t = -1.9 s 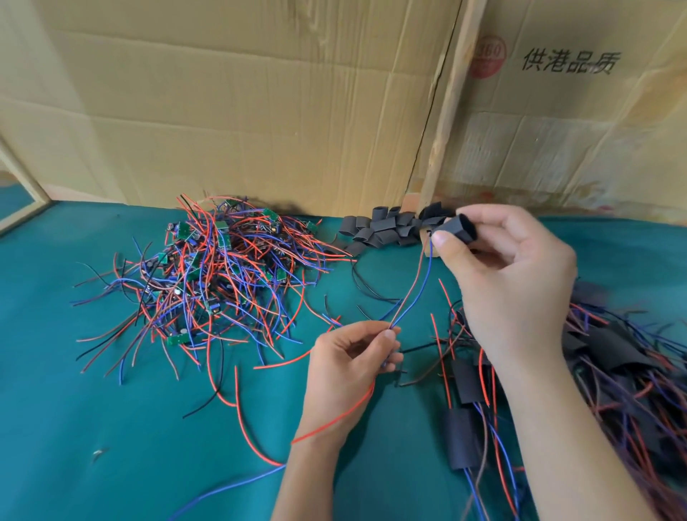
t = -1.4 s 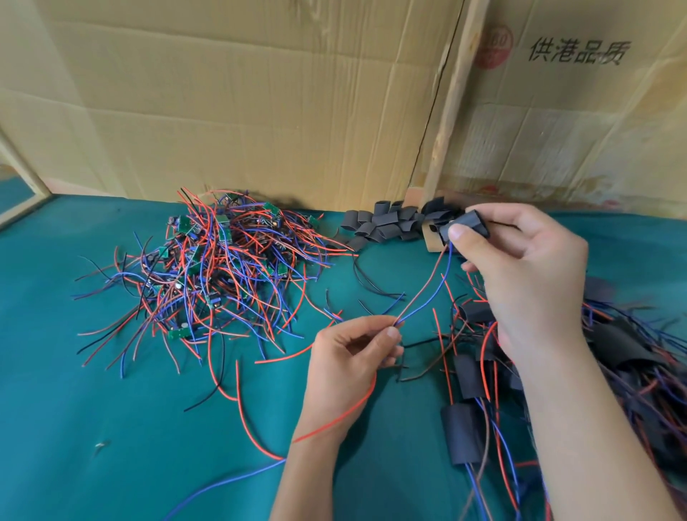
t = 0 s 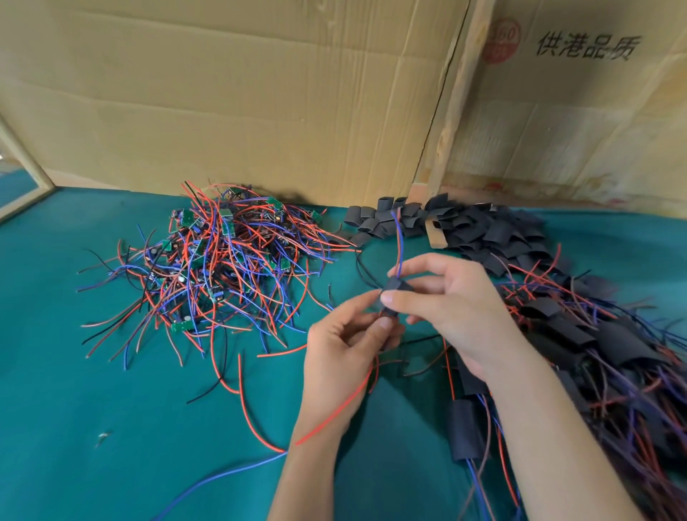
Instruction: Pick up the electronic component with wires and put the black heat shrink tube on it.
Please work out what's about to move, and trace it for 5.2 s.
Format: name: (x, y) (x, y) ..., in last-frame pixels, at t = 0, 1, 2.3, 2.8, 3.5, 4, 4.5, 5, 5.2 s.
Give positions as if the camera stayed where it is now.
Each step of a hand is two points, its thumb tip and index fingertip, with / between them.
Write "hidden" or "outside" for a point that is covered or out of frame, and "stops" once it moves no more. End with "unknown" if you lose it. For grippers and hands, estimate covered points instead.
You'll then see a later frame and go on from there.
black heat shrink tube: (394, 295) (407, 292) hidden hidden hidden hidden hidden hidden hidden
small circuit board with wires: hidden hidden hidden (293, 264) (388, 239) (383, 306) (369, 317) (362, 318) (359, 327)
black heat shrink tube: hidden hidden hidden hidden hidden hidden hidden (409, 319) (396, 330)
left hand: (387, 323)/(384, 294) (388, 326)/(389, 318) (369, 320)/(375, 314) (369, 328)/(377, 315) (382, 327)/(392, 295) (381, 308)/(385, 305) (382, 311)/(373, 322) (360, 312)/(364, 316) (354, 315)/(358, 319)
right hand: (385, 300)/(391, 279) (405, 289)/(401, 280) (340, 266)/(322, 263) (297, 268)/(293, 253) (394, 255)/(389, 238) (393, 309)/(391, 299) (482, 263)/(477, 257) (406, 321)/(422, 326) (393, 340)/(401, 326)

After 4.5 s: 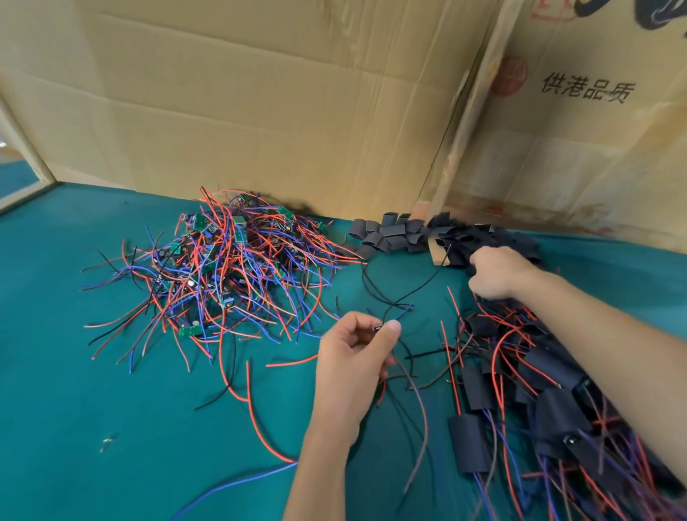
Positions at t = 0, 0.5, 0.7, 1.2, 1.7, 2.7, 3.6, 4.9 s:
small circuit board with wires: (380, 330) (373, 331) (368, 339) (367, 339) (369, 338) (395, 335) (490, 307) hidden
black heat shrink tube: hidden (417, 333) (402, 343) (378, 331) (506, 258) (410, 324) (485, 301) hidden
left hand: (393, 325)/(383, 335) (370, 324)/(376, 329) (363, 328)/(367, 331) (365, 329)/(370, 334) (366, 332)/(369, 332) (392, 338)/(385, 324) (404, 340)/(403, 337) (377, 348)/(387, 336)
right hand: (484, 282)/(477, 276) (414, 336)/(430, 341) (400, 354)/(410, 340) (377, 347)/(388, 331) (503, 260)/(539, 253) (424, 332)/(417, 303) (482, 299)/(476, 296) (281, 280)/(293, 275)

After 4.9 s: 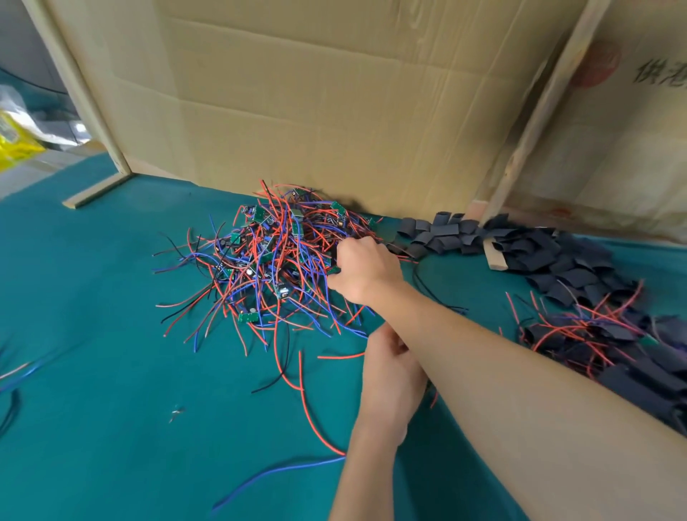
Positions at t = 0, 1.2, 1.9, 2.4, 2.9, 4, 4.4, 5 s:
small circuit board with wires: hidden (435, 338) (433, 344) (433, 352) (440, 367) (446, 364) (441, 365) (439, 357)
black heat shrink tube: hidden hidden (542, 265) (452, 320) (500, 292) (517, 268) (526, 264) (484, 299)
left hand: (432, 350)/(445, 338) (434, 317)/(450, 324) (427, 312)/(445, 336) (430, 317)/(442, 339) (432, 320)/(448, 324) (461, 340)/(460, 328) (461, 343)/(457, 333) (465, 336)/(467, 337)
right hand: (332, 275)/(344, 270) (477, 303)/(467, 295) (540, 264)/(536, 263) (448, 330)/(454, 302) (484, 299)/(504, 268) (524, 263)/(531, 248) (534, 261)/(538, 246) (478, 296)/(504, 269)

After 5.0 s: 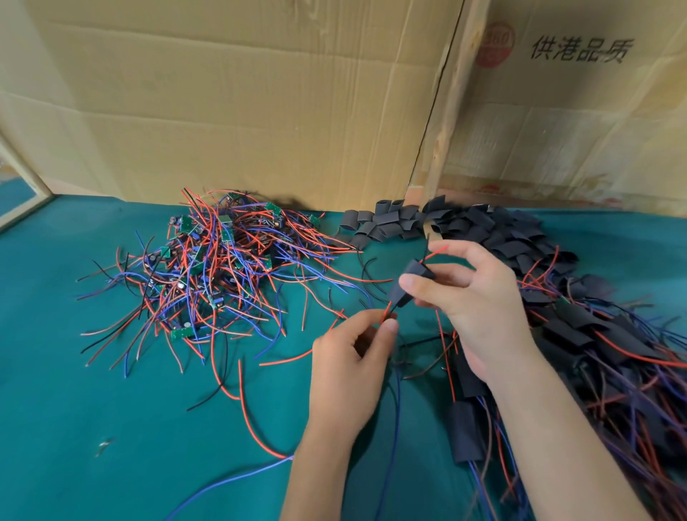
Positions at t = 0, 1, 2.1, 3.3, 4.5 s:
small circuit board with wires: (372, 346) (384, 325) (504, 316) hidden hidden
black heat shrink tube: (409, 284) (397, 305) (506, 314) hidden hidden
left hand: (395, 322)/(399, 323) (386, 341)/(380, 311) (388, 326)/(392, 328) (304, 306)/(321, 305) (318, 298)/(327, 296)
right hand: (402, 281)/(425, 252) (392, 300)/(403, 287) (477, 303)/(486, 302) (347, 308)/(365, 319) (370, 335)/(374, 342)

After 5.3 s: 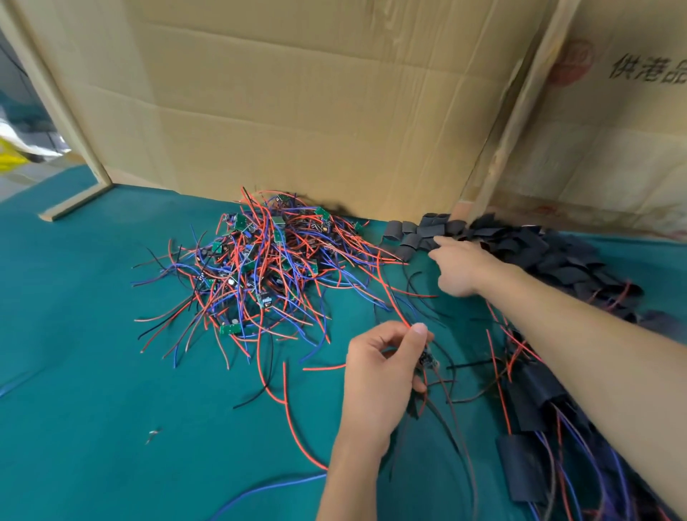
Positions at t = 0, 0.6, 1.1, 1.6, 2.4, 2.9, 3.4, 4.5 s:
small circuit board with wires: (425, 360) (424, 368) (405, 365) (412, 367) (420, 377) (422, 382) (421, 377) (430, 331)
black heat shrink tube: hidden (461, 242) (411, 329) (425, 330) (493, 267) (507, 256) (461, 299) (455, 312)
left hand: (419, 325)/(426, 349) (418, 333)/(417, 322) (405, 324)/(414, 325) (414, 324)/(422, 303) (431, 335)/(442, 318) (425, 338)/(443, 327) (434, 339)/(444, 320) (426, 339)/(416, 314)
right hand: (448, 275)/(435, 261) (468, 254)/(463, 253) (421, 323)/(415, 324) (424, 357)/(428, 323) (500, 259)/(484, 253) (510, 255)/(514, 256) (462, 305)/(467, 270) (457, 321)/(443, 278)

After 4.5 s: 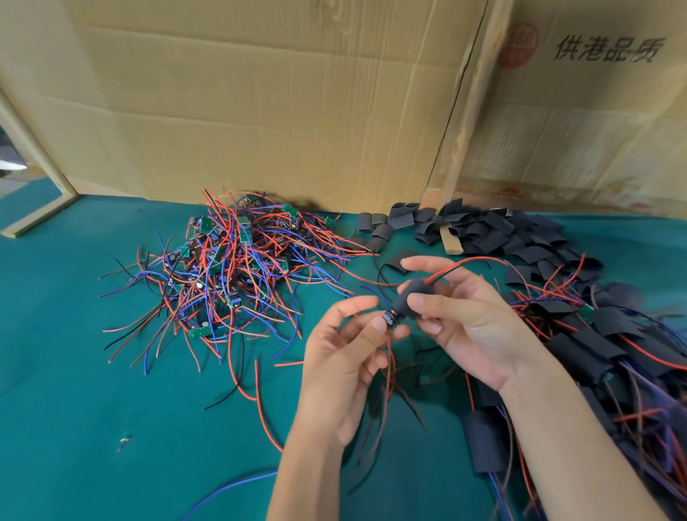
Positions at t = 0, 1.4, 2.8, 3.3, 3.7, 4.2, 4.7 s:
small circuit board with wires: hidden hidden hidden (306, 267) (358, 332) (374, 336) (382, 342)
left hand: (386, 325)/(378, 302) (381, 321)/(379, 306) (375, 333)/(383, 328) (371, 333)/(379, 324) (328, 302)/(349, 296) (367, 314)/(380, 309) (380, 316)/(398, 318)
right hand: (412, 306)/(401, 266) (408, 311)/(407, 293) (363, 277)/(360, 282) (306, 266)/(307, 271) (385, 357)/(374, 367) (451, 269)/(447, 275) (426, 268)/(386, 248)

